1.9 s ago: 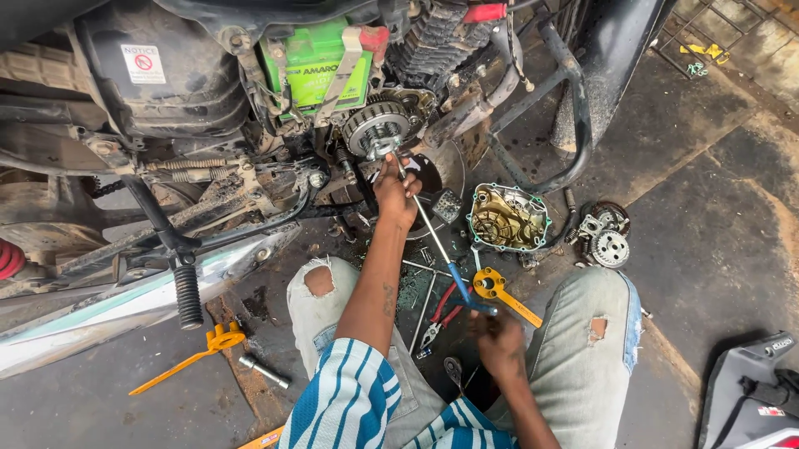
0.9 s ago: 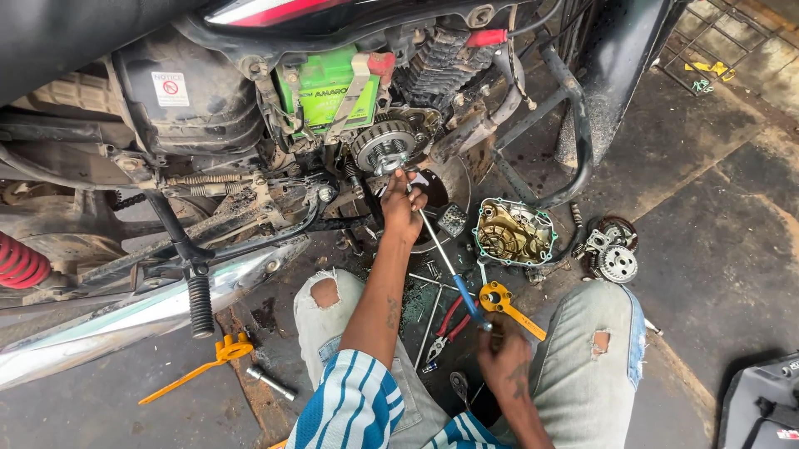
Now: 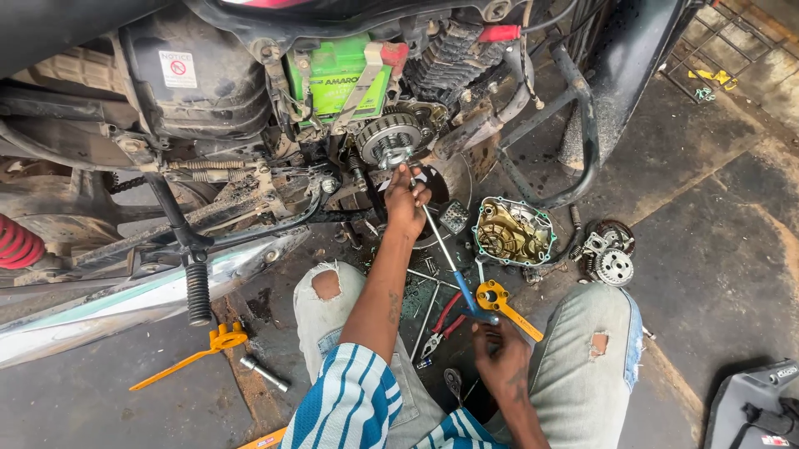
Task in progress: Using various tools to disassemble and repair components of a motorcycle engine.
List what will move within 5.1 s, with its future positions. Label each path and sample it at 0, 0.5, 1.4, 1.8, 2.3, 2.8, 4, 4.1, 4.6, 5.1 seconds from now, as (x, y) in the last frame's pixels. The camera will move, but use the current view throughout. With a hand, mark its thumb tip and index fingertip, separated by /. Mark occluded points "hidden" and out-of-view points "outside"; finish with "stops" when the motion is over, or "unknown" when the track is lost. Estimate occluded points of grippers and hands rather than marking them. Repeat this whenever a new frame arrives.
right hand: (480, 326)/(478, 325) (476, 327)/(478, 330) (486, 318)/(485, 323) (488, 309)/(476, 316) (488, 306)/(472, 318) (491, 305)/(474, 319) (486, 320)/(503, 319) (474, 322)/(497, 314) (472, 292)/(437, 300) (443, 313)/(454, 279)

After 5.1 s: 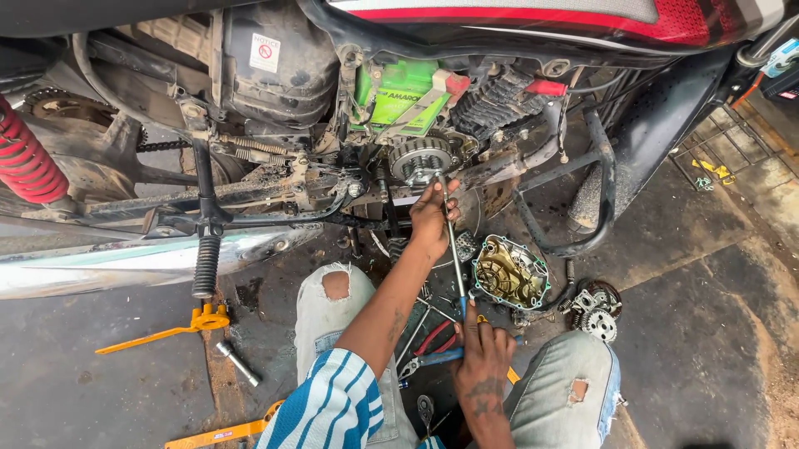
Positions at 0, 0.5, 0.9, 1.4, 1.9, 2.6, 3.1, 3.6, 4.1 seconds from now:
blue T-handle socket wrench: (458, 274) (467, 274) (471, 274) (472, 281) (467, 281) (475, 278) (474, 284) stops
right hand: (458, 333)/(474, 302) (490, 323)/(509, 305) (491, 344)/(497, 340) (499, 346)/(483, 352) (493, 344)/(475, 352) (502, 345)/(513, 349) (484, 345)/(501, 338) (491, 345)/(497, 347) (496, 342)/(511, 339)

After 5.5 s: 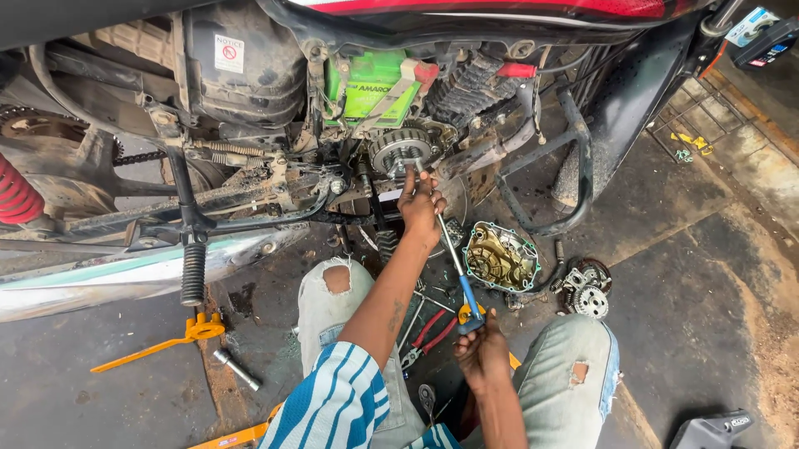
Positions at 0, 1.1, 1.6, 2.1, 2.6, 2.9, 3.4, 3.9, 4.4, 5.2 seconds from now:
left hand: (426, 181)/(413, 168) (425, 180)/(411, 166) (427, 180)/(415, 168) (427, 183)/(415, 171) (447, 226)/(458, 221) (449, 222)/(458, 217) (438, 210)/(442, 214) (440, 205)/(442, 197) (443, 203)/(439, 186) (447, 214)/(428, 195)
right hand: (499, 331)/(475, 341) (497, 326)/(472, 336) (483, 313)/(475, 315) (452, 345)/(481, 312) (528, 310)/(546, 295) (467, 304)/(494, 281) (448, 357)/(447, 286) (494, 316)/(514, 296) (471, 316)/(502, 288) (464, 311)/(472, 284)

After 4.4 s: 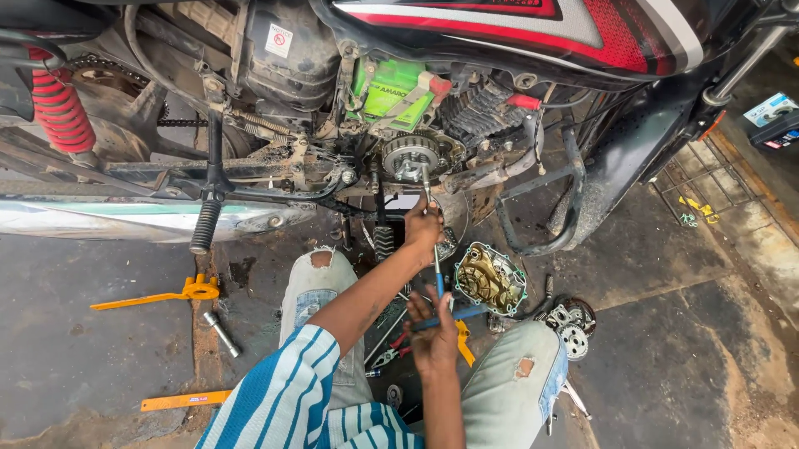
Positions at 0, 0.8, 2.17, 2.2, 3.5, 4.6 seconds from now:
blue T-handle socket wrench: (437, 262) (440, 268) (420, 267) (418, 267) (424, 268) (429, 269)
left hand: (436, 210)/(436, 194) (438, 219)/(424, 201) (412, 187)/(403, 171) (410, 186)/(402, 171) (414, 183)/(404, 170) (417, 189)/(408, 173)
right hand: (439, 307)/(474, 290) (434, 302)/(447, 282) (418, 301)/(438, 283) (419, 302)/(444, 284) (437, 308)/(498, 308) (408, 319)/(474, 295)

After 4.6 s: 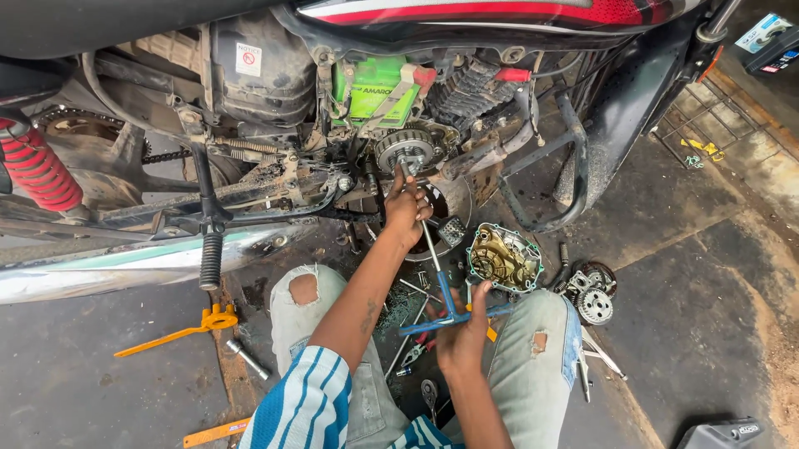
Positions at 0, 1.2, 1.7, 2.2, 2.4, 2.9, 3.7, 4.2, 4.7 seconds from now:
right hand: (423, 320)/(488, 287) (435, 315)/(515, 297) (448, 321)/(510, 298) (476, 302)/(483, 293) (425, 306)/(460, 278) (457, 307)/(509, 282) (417, 295)/(461, 257) (462, 293)/(467, 284) (444, 323)/(458, 301)

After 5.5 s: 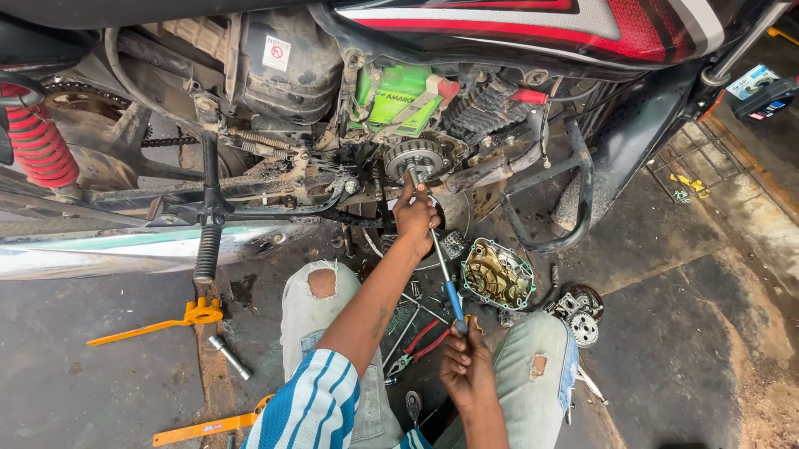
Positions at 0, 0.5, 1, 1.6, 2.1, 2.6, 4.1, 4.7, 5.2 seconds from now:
right hand: (465, 334)/(477, 328) (479, 331)/(452, 334) (480, 331)/(459, 339) (446, 340)/(461, 333) (452, 347)/(463, 330) (446, 334)/(500, 308) (422, 353)/(422, 312) (422, 341)/(498, 339) (452, 326)/(499, 308)

